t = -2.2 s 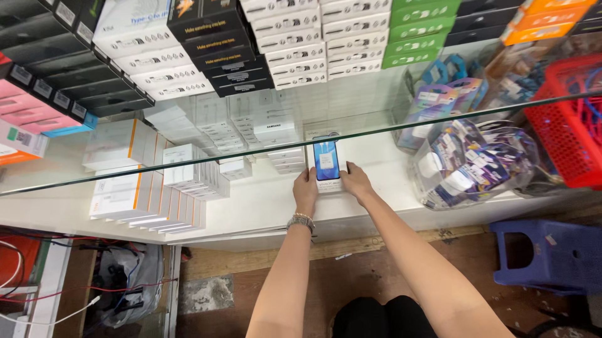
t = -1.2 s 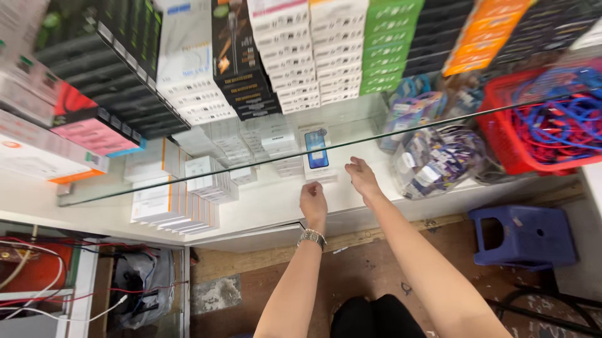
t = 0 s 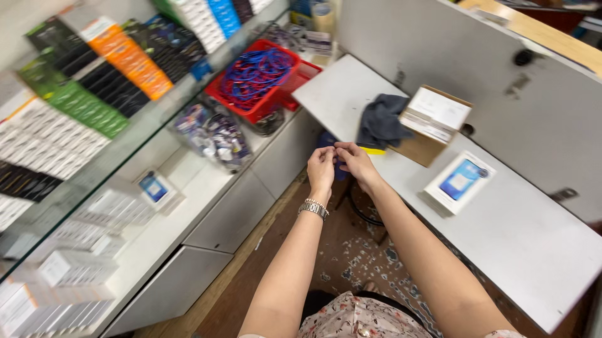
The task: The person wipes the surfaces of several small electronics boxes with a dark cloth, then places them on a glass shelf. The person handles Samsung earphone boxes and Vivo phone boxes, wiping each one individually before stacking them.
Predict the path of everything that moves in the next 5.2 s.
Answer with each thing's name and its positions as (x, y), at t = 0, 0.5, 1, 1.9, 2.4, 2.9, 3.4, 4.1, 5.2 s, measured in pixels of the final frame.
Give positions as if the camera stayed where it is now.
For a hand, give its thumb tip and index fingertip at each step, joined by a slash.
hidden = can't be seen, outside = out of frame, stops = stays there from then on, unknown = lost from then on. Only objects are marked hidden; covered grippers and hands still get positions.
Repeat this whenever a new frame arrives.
stack of white Vivo boxes with blue phone picture: (459, 182) (459, 182) (459, 199) (480, 185) (444, 175) (347, 176) (237, 192) (167, 193) (140, 189)
left hand: (330, 148)/(334, 149) (431, 165)/(431, 166) (445, 186)/(434, 184) (469, 180)/(463, 180) (432, 176)/(427, 176) (333, 184)/(330, 182) (224, 202)/(224, 201) (159, 204)/(162, 205) (154, 199)/(159, 211)
right hand: (339, 148)/(335, 145) (446, 170)/(442, 165) (477, 208)/(480, 213) (490, 198)/(486, 198) (457, 184)/(456, 183) (359, 179)/(361, 176) (252, 189)/(254, 183) (180, 188)/(182, 185) (160, 175)/(167, 167)

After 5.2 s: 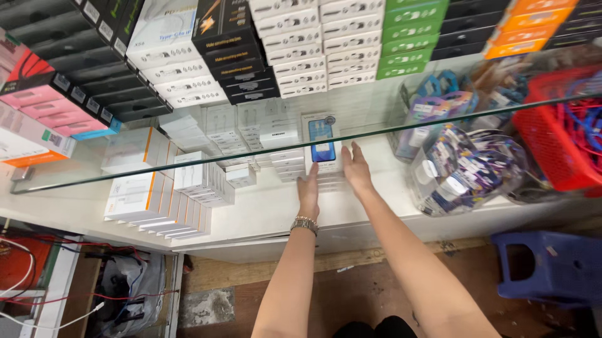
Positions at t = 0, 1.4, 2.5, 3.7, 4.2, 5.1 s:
left hand: (314, 166)/(303, 176) outside outside outside outside outside
right hand: (345, 149)/(353, 144) outside outside outside outside outside

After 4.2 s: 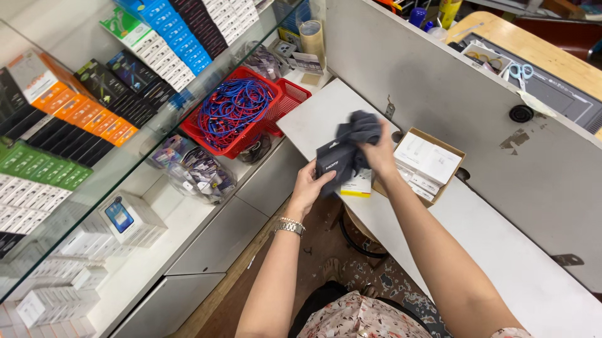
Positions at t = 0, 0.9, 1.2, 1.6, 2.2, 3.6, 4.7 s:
dark gray cloth: (359, 133) (320, 156) (328, 158) (348, 164) (372, 159) (384, 142) (376, 125)
dark HDMI adapter box: (333, 165) (309, 185) (301, 174) (300, 162) (332, 165) (338, 163) (338, 163)
yellow and white box: (357, 184) (357, 184) (357, 184) (357, 184) (357, 184) (366, 173) (345, 137)
left hand: (335, 172)/(332, 159) (302, 176)/(299, 168) (284, 168)/(286, 162) (281, 156)/(283, 155) (325, 156)/(316, 154) (368, 170)/(363, 161) (346, 154)/(343, 130)
right hand: (354, 138)/(373, 119) (319, 161)/(327, 143) (324, 161)/(330, 141) (349, 160)/(356, 136) (377, 161)/(382, 140) (380, 152)/(389, 128) (381, 120)/(391, 110)

